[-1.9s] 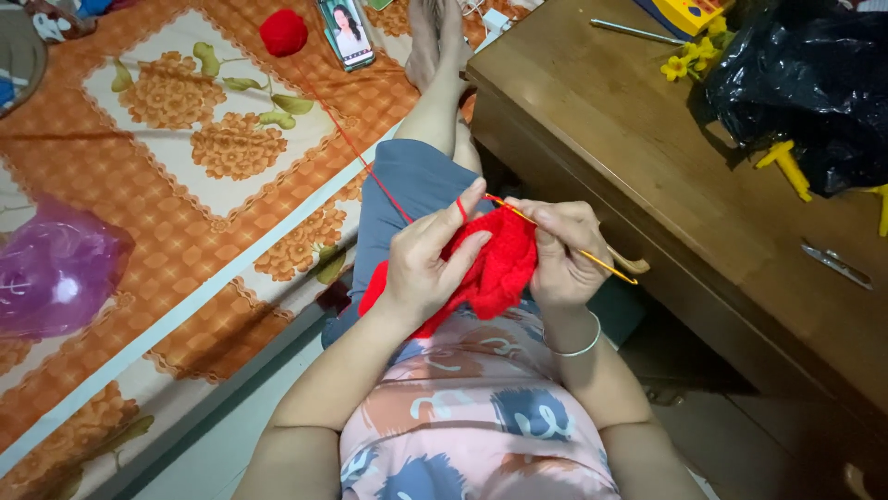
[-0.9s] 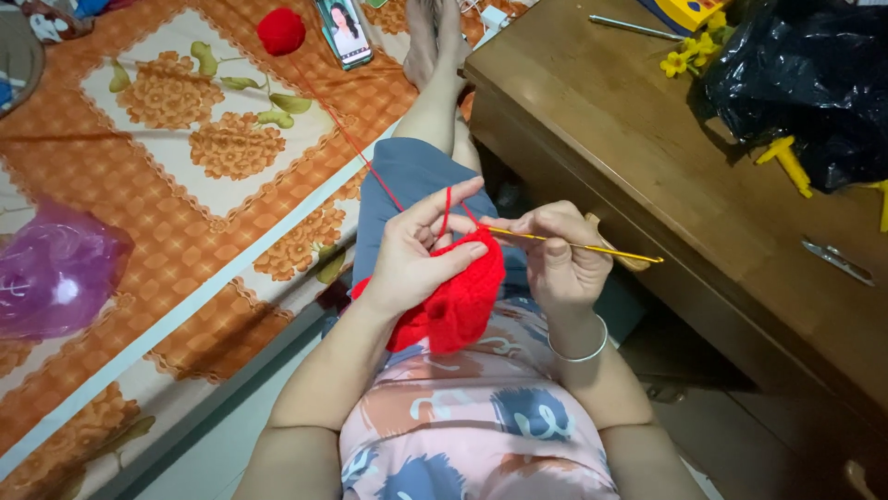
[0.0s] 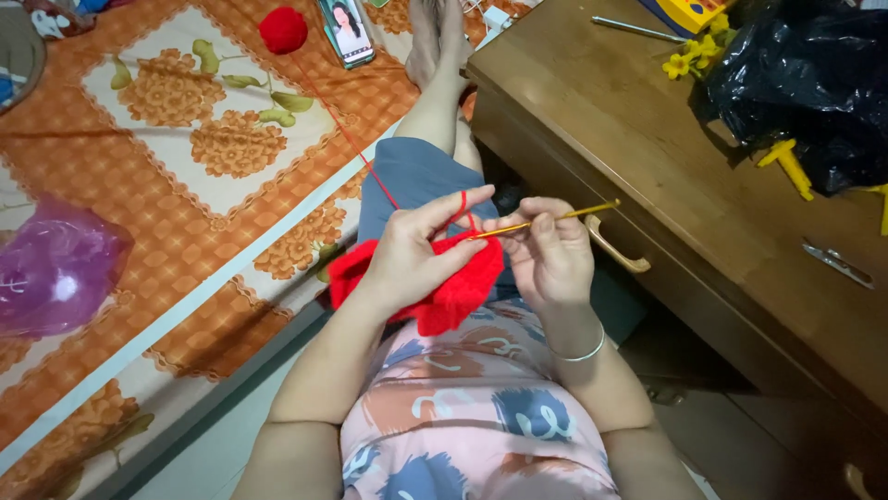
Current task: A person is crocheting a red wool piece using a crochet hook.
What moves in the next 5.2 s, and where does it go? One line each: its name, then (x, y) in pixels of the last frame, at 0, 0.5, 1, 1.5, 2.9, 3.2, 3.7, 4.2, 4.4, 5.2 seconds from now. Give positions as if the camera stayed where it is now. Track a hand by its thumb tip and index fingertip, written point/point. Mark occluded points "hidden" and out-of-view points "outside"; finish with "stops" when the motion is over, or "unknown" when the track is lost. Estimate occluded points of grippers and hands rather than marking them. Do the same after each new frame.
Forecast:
red crocheted wool piece: (447, 289) (469, 289) (460, 279) (452, 287) (454, 293) (453, 261) (436, 260) (429, 273) (428, 286) (457, 272)
gold crochet hook: (544, 221) (548, 233) (537, 213) (544, 230) (539, 229) (512, 172) (495, 169) (504, 204) (505, 255) (533, 237)
left hand: (484, 246)/(489, 192) (485, 230)/(489, 190) (467, 231)/(458, 170) (472, 247)/(464, 177) (479, 246)/(474, 180) (448, 205)/(451, 162) (438, 197)/(432, 152) (435, 216)/(425, 153) (449, 242)/(453, 185) (479, 280)/(462, 179)
right hand: (543, 216)/(527, 205) (495, 229)/(496, 215) (505, 213)/(509, 205) (505, 231)/(507, 225) (497, 233)/(493, 222) (501, 213)/(513, 165) (477, 220)/(484, 199) (494, 265)/(501, 208) (503, 299)/(491, 255) (502, 241)/(505, 236)

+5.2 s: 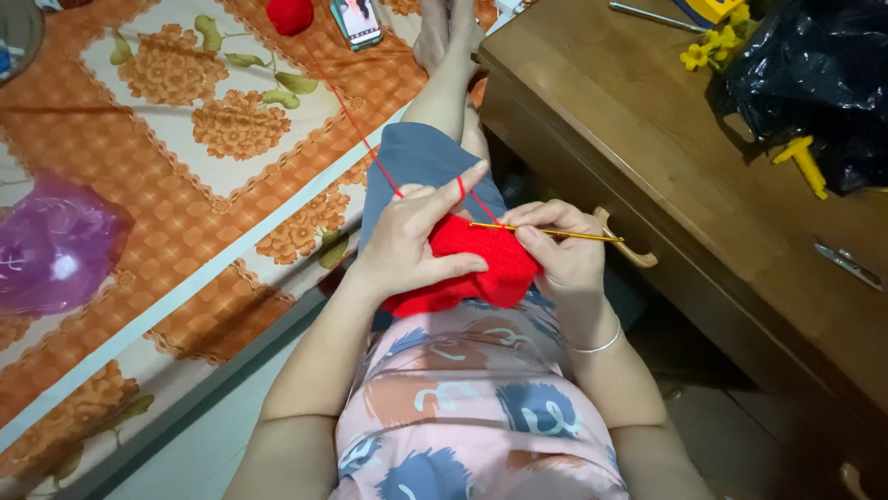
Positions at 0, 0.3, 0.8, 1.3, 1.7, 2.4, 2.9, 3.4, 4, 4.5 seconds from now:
red crocheted wool piece: (469, 264) (471, 271) (468, 269) (479, 284) (482, 285) (483, 285) stops
gold crochet hook: (547, 231) (549, 233) (537, 234) (559, 227) (554, 232) (563, 229) (577, 236) (582, 242) (587, 251) (575, 269)
left hand: (492, 273)/(479, 169) (472, 259)/(473, 177) (437, 233)/(467, 176) (483, 236)/(473, 177) (481, 239)/(456, 168) (479, 242)/(456, 162) (476, 242)/(455, 170) (477, 243)/(453, 171) (476, 243)/(457, 177) (479, 237)/(455, 179)
right hand: (515, 234)/(518, 228) (520, 232)/(520, 230) (510, 235)/(510, 231) (528, 225)/(523, 223) (517, 234)/(517, 230) (520, 233)/(520, 223) (541, 235)/(533, 231) (543, 238)/(532, 234) (540, 239)/(532, 238) (519, 244)/(512, 248)

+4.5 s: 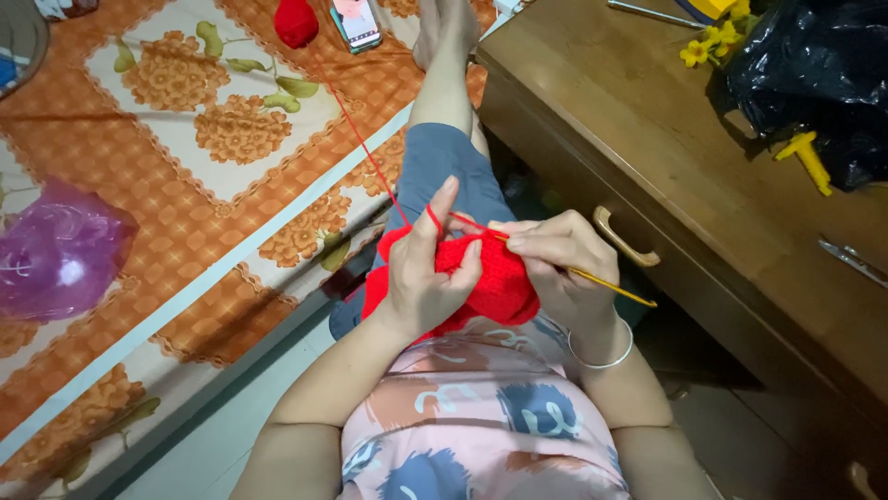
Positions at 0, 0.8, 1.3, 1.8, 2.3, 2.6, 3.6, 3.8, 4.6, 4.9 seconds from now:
gold crochet hook: (572, 269) (566, 278) (546, 282) (566, 285) (566, 229) (561, 253) (571, 248) (584, 246) (573, 229) (577, 235)
left hand: (476, 238)/(451, 180) (483, 235)/(435, 157) (483, 236)/(443, 157) (479, 240)/(455, 158) (480, 232)/(453, 161) (483, 231)/(467, 181) (499, 240)/(469, 159) (491, 243)/(469, 165) (496, 243)/(492, 179) (509, 239)/(497, 178)
right hand: (515, 244)/(509, 249) (522, 251)/(512, 247) (501, 257)/(497, 260) (529, 271)/(524, 272) (549, 229)/(548, 220) (520, 242)/(518, 230) (519, 239)/(520, 229) (536, 240)/(525, 228) (545, 230)/(533, 220) (540, 229)/(531, 214)

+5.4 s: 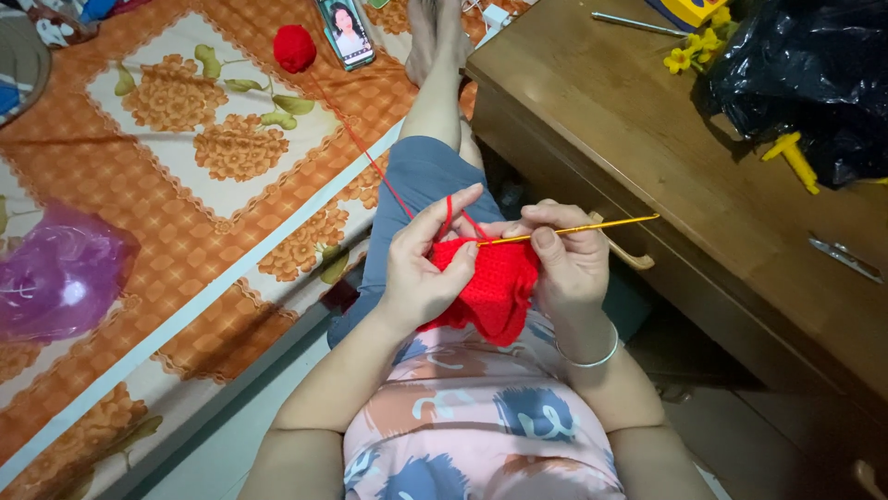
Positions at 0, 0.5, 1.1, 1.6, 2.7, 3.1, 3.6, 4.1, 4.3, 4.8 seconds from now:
gold crochet hook: (569, 229) (578, 234) (562, 280) (571, 233) (554, 284) (558, 295) (577, 265) (560, 263) (567, 247) (552, 251)
left hand: (472, 243)/(475, 188) (469, 246)/(470, 193) (474, 238)/(470, 190) (469, 243)/(465, 189) (474, 240)/(457, 181) (483, 242)/(480, 190) (472, 232)/(473, 200) (488, 242)/(491, 210) (486, 244)/(489, 199) (495, 234)/(479, 177)
right hand: (537, 233)/(522, 217) (538, 236)/(523, 217) (511, 251)/(502, 252) (534, 230)/(522, 226) (516, 260)/(500, 256) (520, 272)/(506, 274) (552, 260)/(531, 254) (513, 245)/(509, 232) (523, 236)/(518, 226) (514, 244)/(511, 236)

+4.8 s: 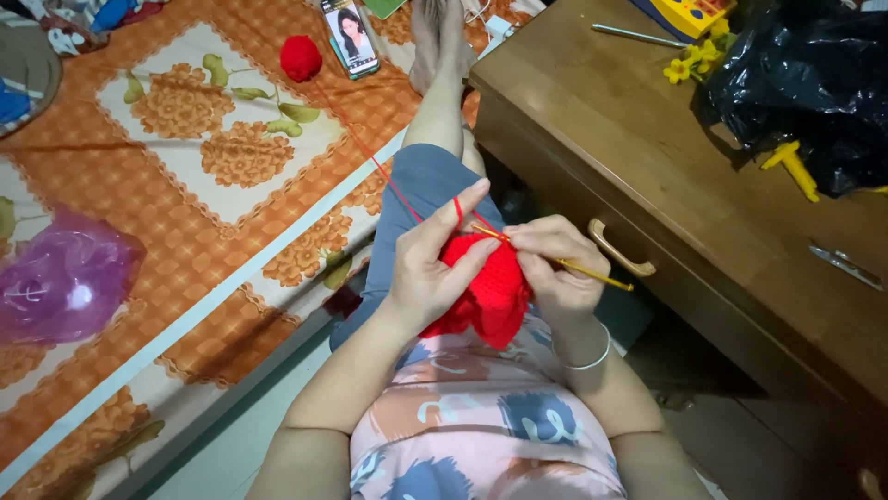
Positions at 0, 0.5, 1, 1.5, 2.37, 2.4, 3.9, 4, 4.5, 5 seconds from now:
red crocheted wool piece: (486, 292) (497, 276) (486, 292) (480, 294) (486, 284) (486, 284) (486, 284) (485, 284) (479, 295) (475, 297)
gold crochet hook: (554, 257) (550, 233) (553, 259) (585, 259) (554, 238) (556, 237) (576, 248) (571, 258) (533, 286) (563, 285)
left hand: (497, 240)/(482, 184) (498, 246)/(496, 216) (493, 245)/(465, 177) (488, 257)/(482, 192) (493, 239)/(490, 195) (495, 239)/(491, 194) (475, 241)/(464, 192) (475, 239)/(467, 192) (481, 247)/(463, 183) (467, 237)/(458, 183)
right hand: (516, 250)/(513, 242) (531, 226)/(530, 205) (511, 246)/(510, 240) (561, 251)/(538, 239) (517, 232)/(510, 219) (516, 230)/(509, 218) (539, 237)/(520, 225) (532, 241)/(515, 232) (514, 280)/(491, 268) (544, 280)/(524, 272)

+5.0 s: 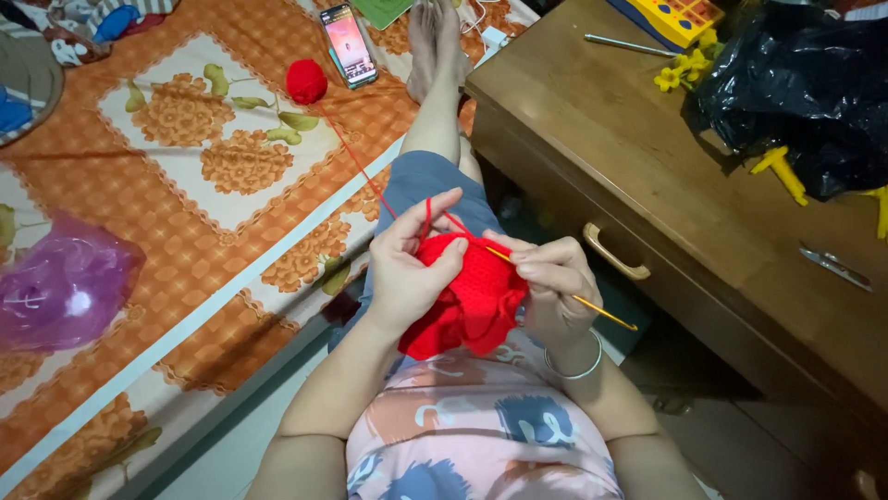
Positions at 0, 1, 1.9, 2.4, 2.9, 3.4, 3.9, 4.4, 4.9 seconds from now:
red crocheted wool piece: (472, 299) (488, 287) (474, 305) (483, 289) (476, 281) (479, 292) stops
gold crochet hook: (558, 286) (546, 231) (566, 227) (543, 246) (546, 224) (549, 234) (566, 240) (575, 253) (558, 278)
left hand: (464, 240)/(455, 188) (482, 243)/(466, 201) (487, 267)/(490, 218) (485, 245)/(481, 203) (466, 246)/(464, 188) (472, 254)/(460, 193) (469, 252)/(455, 193) stops
right hand: (539, 281)/(519, 274) (540, 226)/(537, 213) (575, 221)/(551, 210) (514, 241)/(508, 225) (536, 219)/(529, 211) (537, 228)/(525, 218) (550, 235)/(529, 217) (553, 243)/(539, 231) (523, 265)/(506, 257)

